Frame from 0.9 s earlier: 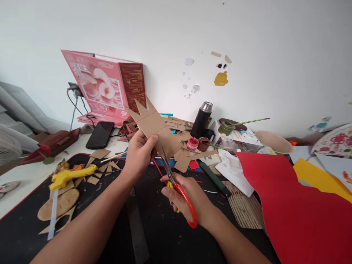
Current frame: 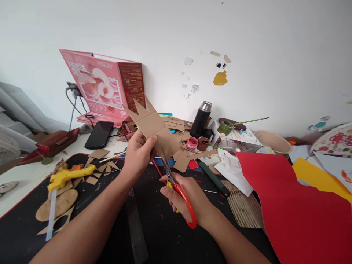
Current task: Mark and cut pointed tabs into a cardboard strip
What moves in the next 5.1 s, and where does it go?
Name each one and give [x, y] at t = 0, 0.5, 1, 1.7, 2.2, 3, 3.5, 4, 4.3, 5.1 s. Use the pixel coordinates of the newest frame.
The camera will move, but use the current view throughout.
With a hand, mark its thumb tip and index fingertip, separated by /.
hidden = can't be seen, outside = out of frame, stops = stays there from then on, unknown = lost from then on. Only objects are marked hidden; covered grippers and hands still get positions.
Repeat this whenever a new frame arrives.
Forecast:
scissors with red and yellow handles: [172, 184] [174, 182] [177, 181] stops
right hand: [157, 188]/[159, 182] [161, 185]/[164, 186] [164, 181]/[168, 186] [167, 180]/[170, 186] [169, 178]/[171, 186] [163, 182]/[168, 185] [155, 195]/[167, 183] [166, 179]/[171, 187] stops

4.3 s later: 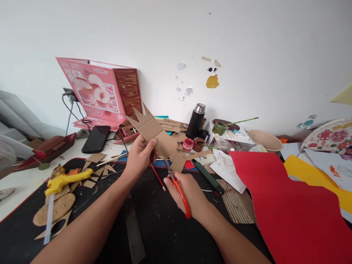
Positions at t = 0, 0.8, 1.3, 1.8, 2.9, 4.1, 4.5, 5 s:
cardboard strip with pointed tabs: [154, 135] [154, 135] [154, 135] [157, 136] [158, 137] [158, 137] [162, 139] [162, 140]
left hand: [161, 138]/[153, 141] [161, 138]/[153, 140] [160, 137]/[153, 140] [163, 140]/[157, 142] [164, 141]/[157, 143] [164, 141]/[157, 144] [167, 144]/[160, 146] [167, 144]/[161, 145]
right hand: [164, 179]/[168, 188] [163, 181]/[166, 187] [152, 202]/[163, 184] [156, 183]/[163, 184] [167, 178]/[169, 186] [154, 206]/[162, 183] [156, 186]/[164, 185] [162, 179]/[166, 187]

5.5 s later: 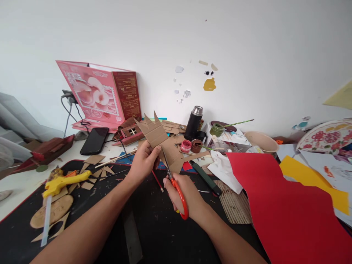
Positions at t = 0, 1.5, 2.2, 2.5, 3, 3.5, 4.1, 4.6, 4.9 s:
cardboard strip with pointed tabs: [159, 142] [159, 141] [136, 129] [153, 136] [172, 146] [160, 140] [146, 132] [145, 132] [154, 137]
scissors with red and yellow handles: [173, 181] [172, 181] [174, 177] [184, 169] [189, 167] [181, 170] [170, 179] stops
left hand: [165, 145]/[159, 147] [164, 145]/[158, 147] [142, 132]/[135, 136] [155, 138]/[151, 141] [166, 146]/[160, 156] [157, 141]/[149, 148] [141, 133]/[137, 140] [141, 133]/[135, 140] [150, 137]/[141, 145]
right hand: [162, 179]/[165, 188] [160, 181]/[163, 187] [159, 175]/[166, 180] [174, 160]/[172, 167] [178, 158]/[180, 163] [171, 162]/[169, 169] [164, 186]/[156, 177] [158, 182]/[156, 181] [158, 181]/[156, 181]

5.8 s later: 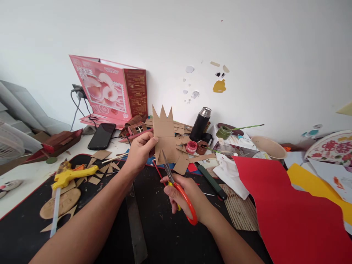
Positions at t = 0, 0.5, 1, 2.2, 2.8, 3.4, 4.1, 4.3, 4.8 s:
right hand: [160, 186]/[159, 183] [161, 186]/[159, 184] [161, 186]/[159, 183] [160, 188]/[160, 184] [161, 187]/[162, 186] [163, 184]/[167, 190] stops

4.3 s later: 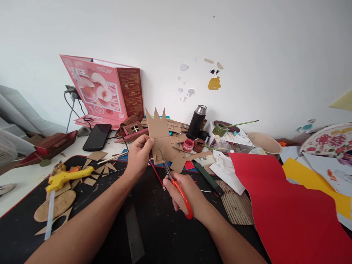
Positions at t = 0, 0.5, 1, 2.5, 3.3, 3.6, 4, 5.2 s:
right hand: [162, 180]/[163, 188] [162, 181]/[164, 188] [162, 181]/[164, 188] [155, 186]/[163, 186] [164, 182]/[164, 188] [164, 181]/[166, 188] [160, 183]/[165, 188] [156, 189]/[162, 186]

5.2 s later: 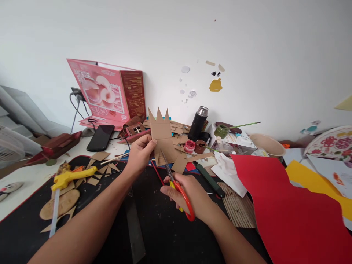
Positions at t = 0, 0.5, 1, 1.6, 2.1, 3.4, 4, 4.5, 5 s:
left hand: [159, 141]/[150, 149] [160, 141]/[150, 149] [159, 141]/[152, 150] [159, 141]/[152, 150] [159, 141]/[151, 149] [159, 142]/[150, 150] [162, 143]/[154, 152] [163, 144]/[156, 153] [164, 145]/[158, 153]
right hand: [157, 189]/[164, 186] [159, 188]/[166, 189] [162, 184]/[167, 189] [164, 182]/[168, 190] [161, 185]/[165, 189] [155, 211]/[160, 182] [162, 179]/[163, 184] stops

